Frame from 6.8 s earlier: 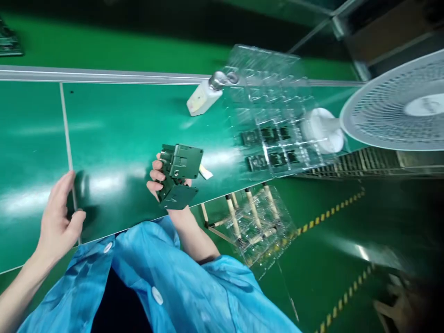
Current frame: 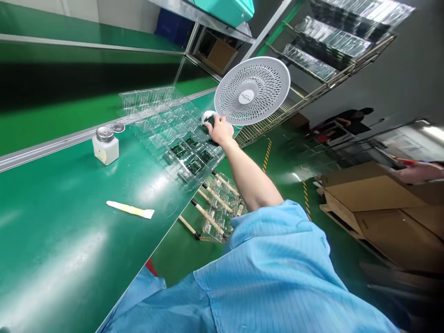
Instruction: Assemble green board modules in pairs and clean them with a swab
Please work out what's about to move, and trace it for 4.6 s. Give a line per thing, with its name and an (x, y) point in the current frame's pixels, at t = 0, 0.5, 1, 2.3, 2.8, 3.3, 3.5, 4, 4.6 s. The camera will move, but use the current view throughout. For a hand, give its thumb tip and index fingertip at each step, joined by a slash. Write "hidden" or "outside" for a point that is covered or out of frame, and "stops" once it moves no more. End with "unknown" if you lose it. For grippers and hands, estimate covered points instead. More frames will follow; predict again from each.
green board module: (210, 123) hidden hidden hidden (144, 170) hidden hidden hidden hidden
green board module: hidden hidden hidden outside (29, 294) (35, 302) (35, 301) (44, 296) outside
right hand: (208, 119)/(216, 117) (206, 132)/(212, 130) (188, 121)/(182, 121) outside outside/(6, 272) (28, 330)/(30, 276) outside/(32, 275) (44, 323)/(40, 273) outside

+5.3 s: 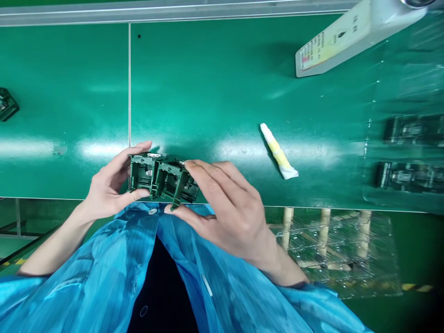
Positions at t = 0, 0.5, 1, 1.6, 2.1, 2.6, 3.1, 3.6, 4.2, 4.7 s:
green board module: (144, 173) (152, 182) (143, 178) (144, 177) (144, 178) (143, 180) (142, 182) (128, 172) (109, 158) (127, 147)
green board module: (178, 183) (180, 181) (173, 181) (173, 180) (171, 181) (171, 184) (170, 185) (189, 168) (206, 165) (196, 137)
left hand: (151, 194)/(146, 145) (154, 201)/(156, 153) (148, 197)/(139, 151) (148, 197)/(141, 152) (149, 196)/(144, 154) (148, 201)/(139, 158) (147, 198)/(139, 163) unknown
right hand: (171, 198)/(178, 164) (172, 206)/(181, 157) (168, 201)/(180, 161) (171, 198)/(179, 162) (171, 198)/(177, 163) (172, 202)/(177, 167) (172, 203)/(177, 171) (198, 186)/(192, 187) (202, 188)/(215, 182) (230, 125)/(203, 133)

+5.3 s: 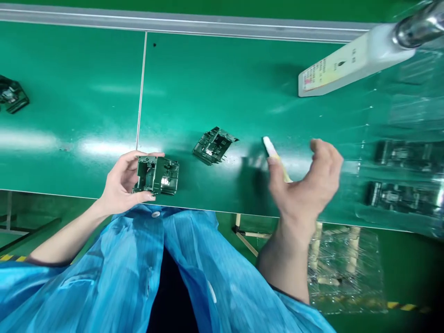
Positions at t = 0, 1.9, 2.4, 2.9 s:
green board module: (157, 175) (150, 161) (174, 157) (175, 164)
green board module: (215, 145) (215, 145) (212, 148) (197, 166)
yellow and white swab: (276, 160) (238, 201) (297, 164) (297, 164)
left hand: (158, 196)/(146, 157) (159, 178)/(137, 147) (178, 167)/(171, 136) (176, 179)/(176, 146)
right hand: (258, 160)/(293, 139) (214, 204)/(203, 195) (205, 165)/(218, 123) (195, 173)/(184, 147)

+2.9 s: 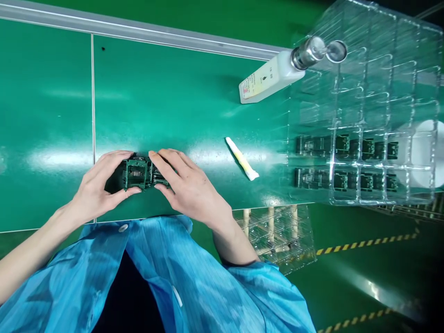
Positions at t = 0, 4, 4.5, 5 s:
left hand: (141, 187)/(136, 153) (157, 159)/(165, 147) outside outside
right hand: (159, 179)/(144, 154) (336, 127)/(325, 126) unknown

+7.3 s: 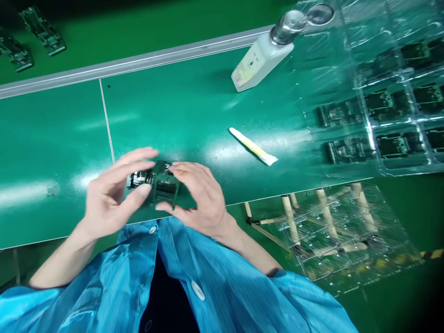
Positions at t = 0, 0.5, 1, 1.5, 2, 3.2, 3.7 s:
green board module: (139, 179) (143, 177) (135, 185) (134, 185) (140, 189) (142, 192) (120, 174)
green board module: (166, 184) (164, 178) (151, 186) (154, 186) (171, 184) (169, 190) (185, 176)
left hand: (145, 184)/(152, 161) (145, 191)/(141, 162) (141, 202)/(140, 166) (142, 201)/(139, 168) (152, 213)/(145, 166) (146, 215)/(134, 172) (119, 189)/(108, 175)
right hand: (157, 204)/(170, 172) (152, 189)/(161, 162) (149, 195)/(154, 165) (152, 198)/(154, 167) (163, 200)/(171, 164) (159, 207)/(167, 172) (181, 195)/(171, 195)

